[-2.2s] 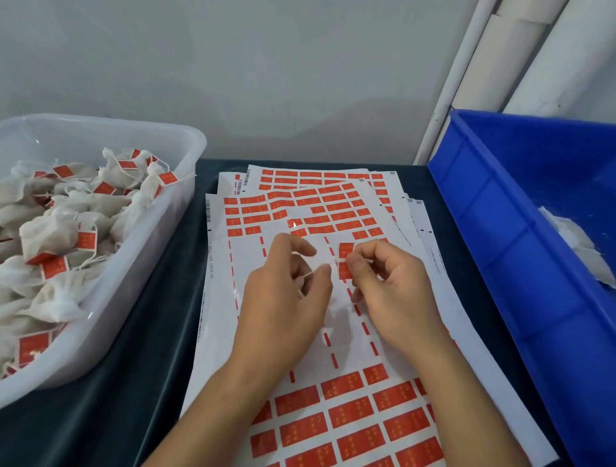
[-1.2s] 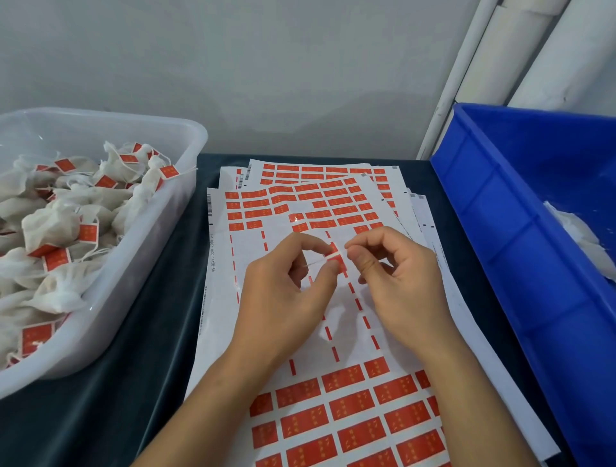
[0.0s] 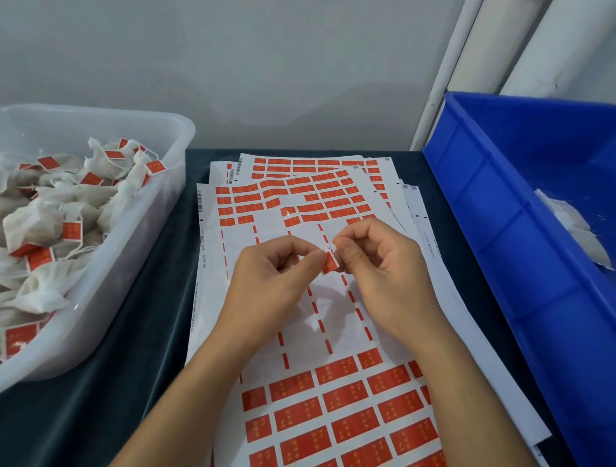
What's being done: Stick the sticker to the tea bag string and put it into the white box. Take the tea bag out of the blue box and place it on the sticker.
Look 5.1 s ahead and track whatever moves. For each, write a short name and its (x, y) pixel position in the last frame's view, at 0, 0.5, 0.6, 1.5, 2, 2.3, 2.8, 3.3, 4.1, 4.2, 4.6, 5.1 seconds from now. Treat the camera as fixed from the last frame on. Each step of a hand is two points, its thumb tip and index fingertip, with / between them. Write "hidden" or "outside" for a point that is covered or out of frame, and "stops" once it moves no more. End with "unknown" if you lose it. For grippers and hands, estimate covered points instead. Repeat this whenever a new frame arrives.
white tea bag with string: (293, 262) (292, 262) (292, 262) (289, 262) (295, 267) (306, 303) (312, 302) (277, 284) (93, 188) hidden hidden hidden
red sticker tag: (330, 262) (330, 262) (330, 262) (327, 266) (329, 264) (328, 268) (328, 261) (305, 241) (85, 162) hidden hidden hidden
left hand: (322, 247)/(329, 259) (321, 245)/(330, 251) (321, 245)/(330, 250) (310, 250)/(320, 263) (321, 251)/(324, 258) (317, 256)/(324, 264) (321, 251)/(325, 258) (278, 241)/(277, 247) (57, 191)/(81, 185) (93, 185)/(113, 175) (327, 271)/(327, 249) (344, 291)/(332, 261)
right hand: (338, 239)/(334, 238) (337, 238)/(334, 239) (337, 239)/(334, 239) (330, 257)/(322, 250) (331, 248)/(327, 253) (330, 254)/(326, 259) (331, 249)/(329, 255) (299, 235)/(302, 230) (106, 185)/(81, 162) (142, 177)/(108, 171) (325, 265)/(331, 259) (407, 176)/(418, 193)

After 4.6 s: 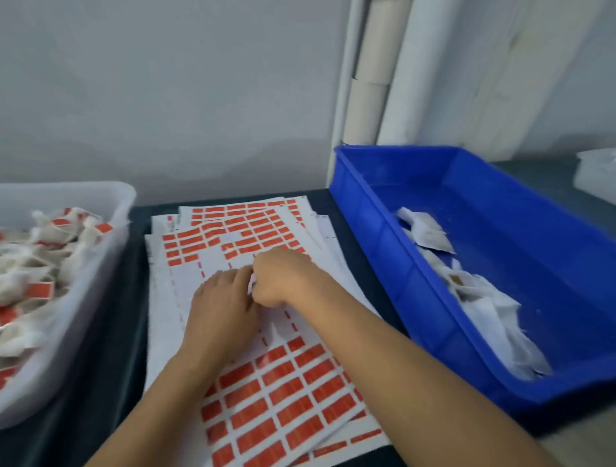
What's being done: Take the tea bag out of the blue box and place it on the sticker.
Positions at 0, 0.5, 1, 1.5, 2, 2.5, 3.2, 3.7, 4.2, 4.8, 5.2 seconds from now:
white tea bag with string: (420, 223) (420, 223) (404, 216) (401, 202) (235, 258) (232, 291) (234, 269) (241, 277) (243, 277) (247, 291) (248, 296)
left hand: (258, 289)/(257, 273) (272, 302)/(263, 282) (273, 302)/(267, 282) (268, 296)/(265, 272) (229, 261)/(216, 240) (221, 264)/(225, 264) (230, 267)/(237, 282) (245, 273)/(243, 289) (244, 271)/(250, 290) (256, 278)/(255, 294) (249, 274)/(253, 285)
right hand: (254, 284)/(258, 279) (303, 212)/(311, 223) (403, 228)/(411, 227) (415, 183)/(425, 156) (242, 234)/(227, 214) (214, 254)/(211, 251) (248, 218)/(237, 226) (261, 218)/(254, 222) (250, 262)/(234, 251) (258, 263)/(255, 264) (258, 262)/(256, 262)

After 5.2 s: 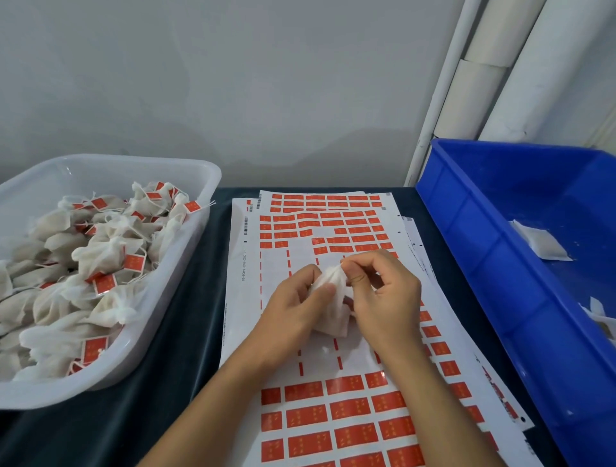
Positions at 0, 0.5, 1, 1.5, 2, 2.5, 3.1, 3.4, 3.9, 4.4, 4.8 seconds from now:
white tea bag with string: (331, 301) (330, 298) (305, 271) (322, 294) (328, 299) (319, 286) (314, 283) (313, 284) (319, 294) stops
left hand: (338, 278)/(341, 291) (328, 272)/(346, 296) (308, 253)/(323, 249) (343, 286)/(343, 301) (340, 294)/(343, 299) (329, 278)/(335, 285) (324, 272)/(329, 280) (323, 274)/(331, 284) (334, 284)/(339, 297) (328, 271)/(334, 296) (326, 271)/(336, 292)
right hand: (345, 264)/(345, 265) (361, 257)/(359, 258) (329, 276)/(329, 272) (334, 269)/(333, 275) (339, 274)/(337, 281) (333, 280)/(326, 280) (326, 283)/(326, 284) (325, 286)/(325, 286) (336, 276)/(336, 275) (334, 279)/(335, 272) (328, 287)/(330, 276)

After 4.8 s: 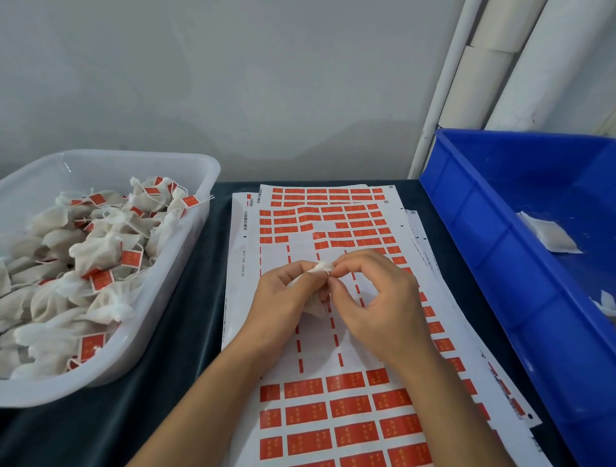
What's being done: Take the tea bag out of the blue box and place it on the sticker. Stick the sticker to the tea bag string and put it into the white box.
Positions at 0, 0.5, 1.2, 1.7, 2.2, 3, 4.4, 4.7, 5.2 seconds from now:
white tea bag with string: (317, 289) (318, 290) (314, 288) (325, 292) (316, 295) (325, 290) (320, 304) (323, 305) (327, 308)
left hand: (326, 266)/(336, 287) (325, 266)/(340, 281) (330, 267)/(331, 268) (333, 274)/(343, 279) (324, 272)/(333, 278) (337, 271)/(346, 280) (322, 262)/(336, 274) (325, 265)/(337, 276) (328, 268)/(341, 280)
right hand: (329, 282)/(331, 270) (329, 280)/(334, 273) (329, 278)/(338, 281) (355, 262)/(362, 263) (334, 272)/(331, 268) (352, 283)/(357, 271) (380, 268)/(401, 261) (372, 271)/(400, 263) (367, 266)/(390, 262)

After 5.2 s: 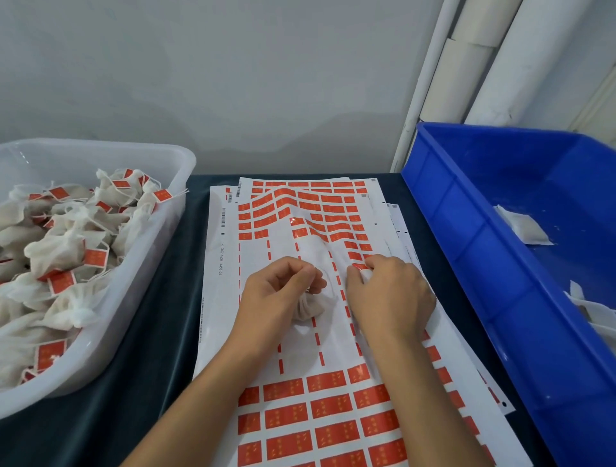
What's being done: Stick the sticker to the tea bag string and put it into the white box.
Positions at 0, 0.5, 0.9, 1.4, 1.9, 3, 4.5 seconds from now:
white tea bag with string: (308, 305) (308, 305) (308, 304) (309, 303) (309, 304) (299, 301) (295, 328)
red sticker tag: (361, 267) (359, 266) (359, 261) (363, 257) (367, 255) (369, 227) (339, 225)
left hand: (309, 265)/(322, 276) (308, 265)/(321, 276) (308, 264)/(321, 275) (307, 264)/(321, 275) (307, 264)/(321, 275) (294, 255)/(305, 265) (310, 259)/(318, 268)
right hand: (349, 261)/(372, 257) (349, 260)/(367, 258) (351, 259)/(365, 261) (355, 254)/(364, 260) (360, 252)/(368, 258) (378, 229)/(372, 231) (324, 246)/(350, 209)

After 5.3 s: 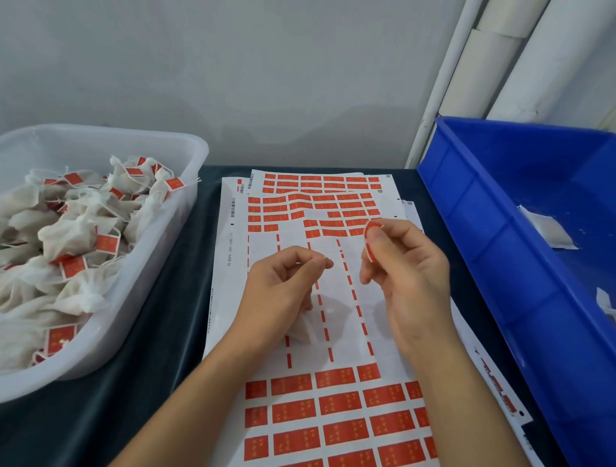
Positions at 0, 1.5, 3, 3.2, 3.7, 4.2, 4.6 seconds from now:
white tea bag with string: (304, 327) (304, 325) (305, 323) (300, 326) (298, 282) (295, 280) (283, 322)
red sticker tag: (372, 240) (330, 260) (323, 261) (331, 262) (331, 263) (331, 269) (330, 269)
left hand: (322, 254)/(333, 265) (314, 259)/(332, 271) (322, 256)/(332, 268) (326, 258)/(337, 260) (335, 264)/(334, 253) (329, 260)/(331, 259) (324, 257)/(331, 258)
right hand: (368, 232)/(363, 228) (329, 249)/(326, 245) (331, 255)/(329, 258) (336, 254)/(337, 258) (335, 254)/(330, 258) (343, 247)/(338, 247) (342, 245)/(335, 251)

